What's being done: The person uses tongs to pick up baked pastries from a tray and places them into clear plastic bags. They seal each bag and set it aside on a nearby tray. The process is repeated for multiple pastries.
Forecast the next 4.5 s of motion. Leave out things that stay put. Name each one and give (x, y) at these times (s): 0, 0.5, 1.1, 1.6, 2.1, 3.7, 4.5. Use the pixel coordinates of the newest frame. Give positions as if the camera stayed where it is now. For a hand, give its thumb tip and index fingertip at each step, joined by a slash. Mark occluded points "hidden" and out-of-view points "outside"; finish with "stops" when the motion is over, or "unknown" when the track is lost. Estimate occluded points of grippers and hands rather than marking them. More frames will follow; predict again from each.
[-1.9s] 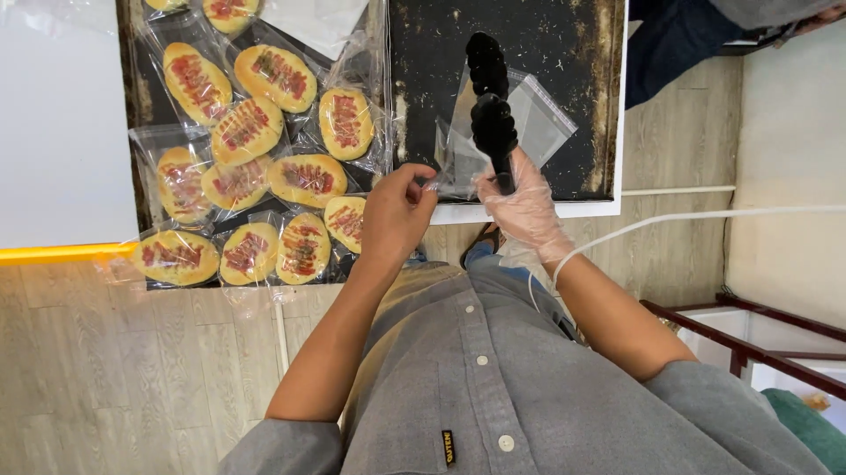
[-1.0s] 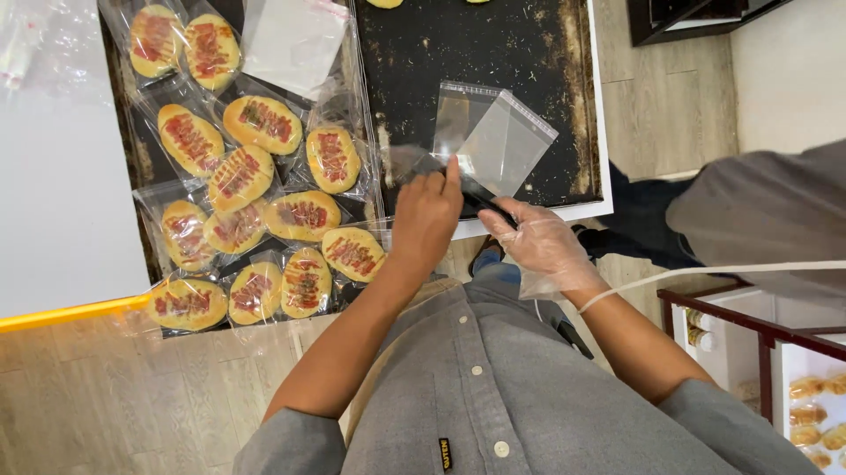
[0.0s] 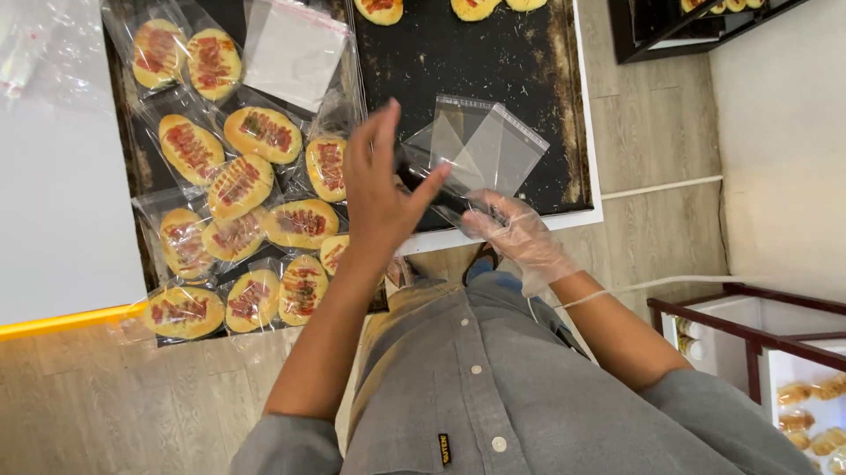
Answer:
black tongs: (443, 195) (455, 190) (566, 27) outside (496, 188) (520, 181) (639, 118)
oval pastry with red topping: (526, 3) (526, 3) (526, 3) outside (441, 189) (304, 187) (211, 179)
clear plastic bag: (426, 178) (442, 188) (407, 200) (405, 227) (405, 151) (312, 185) (211, 182)
left hand: (447, 166)/(393, 105) (409, 155)/(418, 147) (355, 200)/(366, 204) (359, 227)/(367, 224) (379, 115)/(380, 121) (327, 193)/(322, 188) (483, 182)/(482, 160)
right hand: (467, 205)/(464, 189) (474, 209)/(477, 190) (580, 25)/(552, 66) (562, 9)/(552, 14) (527, 182)/(504, 172) (541, 190)/(550, 170) (640, 178)/(576, 114)

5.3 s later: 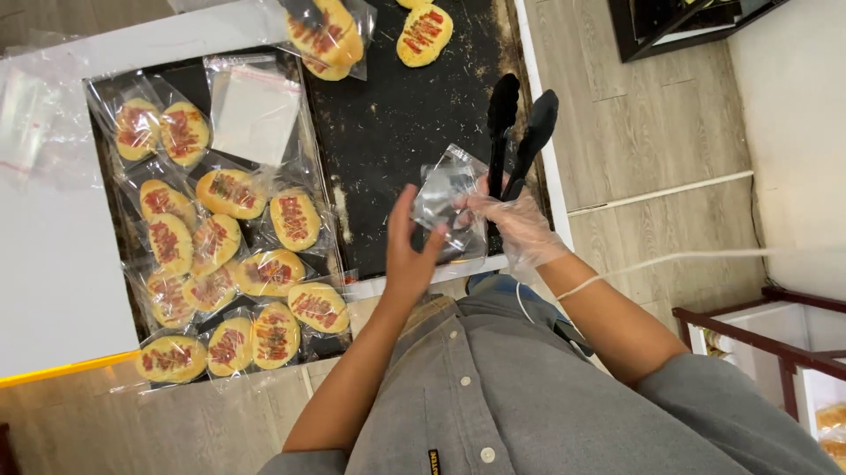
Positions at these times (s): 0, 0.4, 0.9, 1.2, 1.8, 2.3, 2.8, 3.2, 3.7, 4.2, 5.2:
black tongs: (513, 148) (489, 163) (474, 180) (476, 181) (497, 157) (489, 171) (510, 169) (565, 201) (599, 153) (570, 130) (582, 69)
clear plastic bag: (447, 198) (425, 223) (425, 222) (420, 224) (438, 225) (443, 233) (449, 227) (489, 192) (526, 177) (534, 157) (547, 121)
left hand: (452, 232)/(429, 194) (397, 209)/(393, 209) (405, 230)/(397, 202) (396, 219)/(401, 234) (422, 238)/(418, 214) (431, 245)/(425, 224) (421, 226)/(422, 216) (477, 190)/(482, 181) (535, 181)/(535, 168) (537, 162)/(541, 136) (537, 118)/(524, 99)
right hand: (464, 199)/(477, 195) (441, 222)/(454, 202) (424, 235)/(442, 220) (429, 235)/(446, 223) (442, 211)/(463, 200) (443, 213)/(459, 205) (493, 219)/(506, 210) (586, 225)/(592, 206) (624, 169)/(639, 141) (598, 137)/(601, 118) (610, 50)/(609, 31)

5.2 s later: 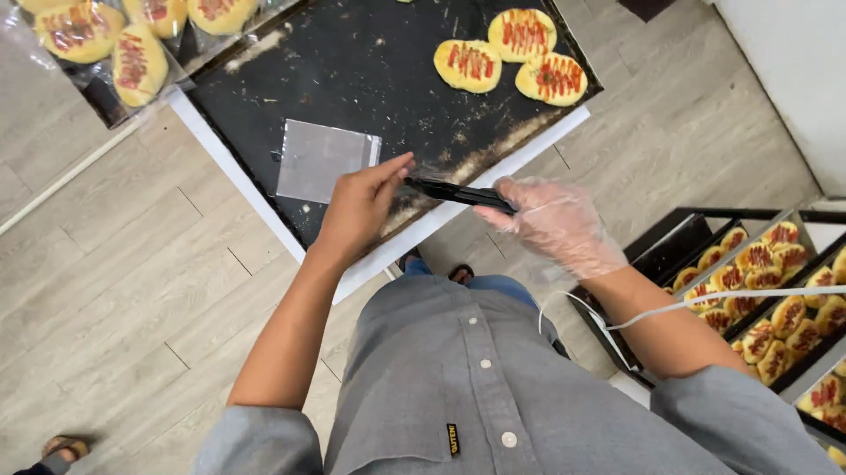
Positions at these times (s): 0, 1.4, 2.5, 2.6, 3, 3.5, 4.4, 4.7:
black tongs: (460, 194) (414, 153) (396, 196) (397, 191) (527, 125) (439, 60) (432, 161) (417, 158)
oval pastry with red topping: (468, 65) (468, 65) (468, 65) (468, 65) (468, 65) (420, 36) (391, 155) (373, 151)
clear plastic bag: (412, 193) (404, 158) (376, 207) (379, 204) (338, 197) (332, 210) (285, 156) (308, 158)
left hand: (403, 177)/(415, 155) (490, 192)/(482, 175) (331, 184)/(336, 167) (343, 180)/(347, 167) (284, 179)/(303, 172) (278, 195)/(301, 187) (230, 144)/(230, 143) (291, 143)/(271, 124)
right hand: (480, 207)/(505, 204) (442, 144)/(457, 157) (422, 200)/(420, 194) (426, 199)/(423, 192) (535, 116)/(527, 145) (456, 81)/(460, 82) (460, 174)/(444, 155) (444, 171)/(429, 152)

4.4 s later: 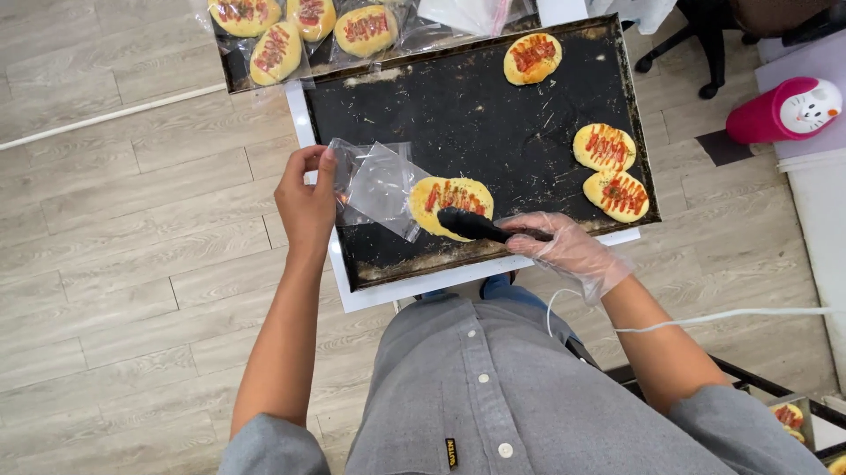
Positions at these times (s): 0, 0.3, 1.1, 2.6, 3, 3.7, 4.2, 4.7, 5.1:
black tongs: (486, 228) (475, 221) (480, 209) (458, 221) (536, 247) (599, 203) (521, 129) (475, 116) (454, 139)
oval pastry with red topping: (451, 207) (437, 199) (447, 174) (432, 178) (355, 79) (341, 20) stops
clear plastic bag: (366, 178) (387, 190) (396, 189) (440, 180) (366, 86) (343, 22) stops
clear plastic bag: (390, 191) (390, 191) (390, 191) (390, 191) (390, 191) (396, 187) (501, 187) (454, 194) (420, 205)
left hand: (328, 154)/(326, 152) (379, 173)/(369, 152) (391, 190)/(363, 155) (431, 211)/(422, 195) (358, 74)/(346, 77) (417, 202)/(414, 182) (507, 197)/(484, 182) (410, 206)/(417, 225) (381, 207)/(385, 219)
right hand: (507, 250)/(498, 227) (494, 242)/(487, 221) (492, 235)/(490, 212) (462, 234)/(471, 219) (576, 272)/(540, 257) (594, 241)/(592, 214) (514, 194)/(529, 178) (485, 177)/(499, 158) (453, 200)/(463, 187)

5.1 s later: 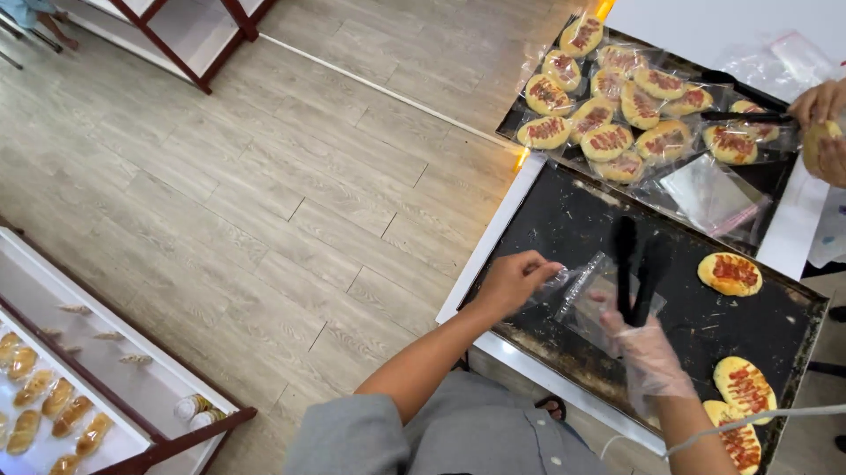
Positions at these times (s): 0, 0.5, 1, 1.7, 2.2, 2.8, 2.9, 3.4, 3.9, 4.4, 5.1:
black tongs: (636, 273) (596, 290) (665, 304) (701, 390) (692, 387) (650, 324) (641, 321) (662, 370) (630, 362) (736, 289) (604, 363)
oval pastry with red topping: (730, 274) (730, 274) (730, 274) (730, 274) (730, 274) (730, 274) (730, 274) (730, 274) (730, 274) (723, 268) (546, 332)
clear plastic bag: (582, 293) (539, 331) (631, 364) (669, 392) (719, 359) (784, 371) (798, 372) (787, 399) (599, 307) (541, 272) (589, 273)
left hand: (557, 271)/(547, 282) (566, 302)/(562, 305) (587, 341)/(581, 351) (576, 367)/(587, 355) (600, 352)/(624, 338) (668, 377)/(704, 362) (709, 404)/(746, 396) (638, 320)/(636, 310) (517, 267)/(520, 276) (466, 242)/(472, 253) (525, 239)/(527, 248)
right hand: (599, 314)/(610, 313) (571, 332)/(567, 317) (616, 349)/(638, 341) (729, 456)/(702, 392) (718, 418)/(711, 383) (667, 364)/(671, 344) (666, 358)/(659, 346) (681, 395)/(674, 378) (639, 383)/(635, 365) (748, 301)/(710, 317) (634, 381)/(620, 360)

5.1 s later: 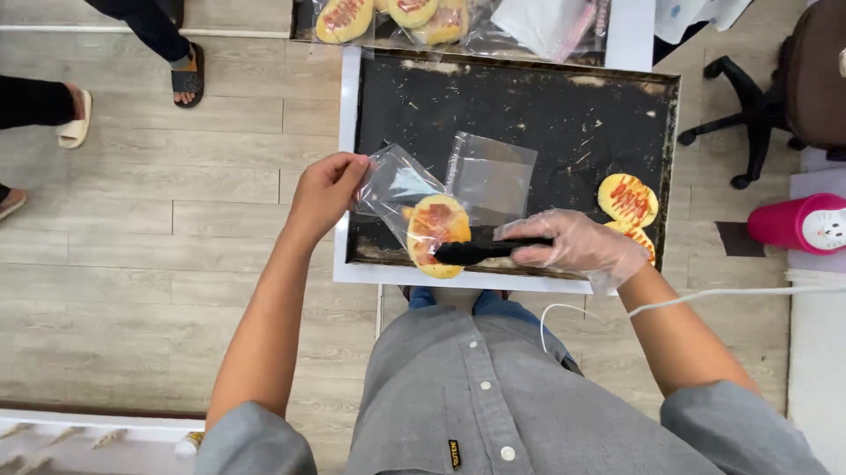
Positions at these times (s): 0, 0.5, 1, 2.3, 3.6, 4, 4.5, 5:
black tongs: (489, 248) (544, 252) (503, 244) (460, 210) (544, 281) (604, 266) (595, 217) (621, 178)
oval pastry with red topping: (438, 236) (477, 236) (443, 222) (430, 148) (438, 17) outside stops
clear plastic bag: (400, 193) (447, 202) (430, 209) (431, 145) (450, 21) outside stops
clear plastic bag: (492, 178) (492, 178) (492, 178) (492, 178) (492, 178) (494, 181) (493, 194) (474, 142)
left hand: (363, 159)/(371, 166) (423, 170)/(426, 174) (408, 190)/(406, 171) (461, 204)/(447, 171) outside (481, 165)/(490, 145) (476, 188)/(479, 182) (449, 155)/(452, 146)
right hand: (518, 254)/(503, 237) (566, 260)/(547, 230) (521, 256)/(509, 227) (460, 222)/(473, 204) (561, 296)/(567, 294) (611, 291)/(598, 266) (592, 252)/(594, 232) (592, 221)/(609, 209)

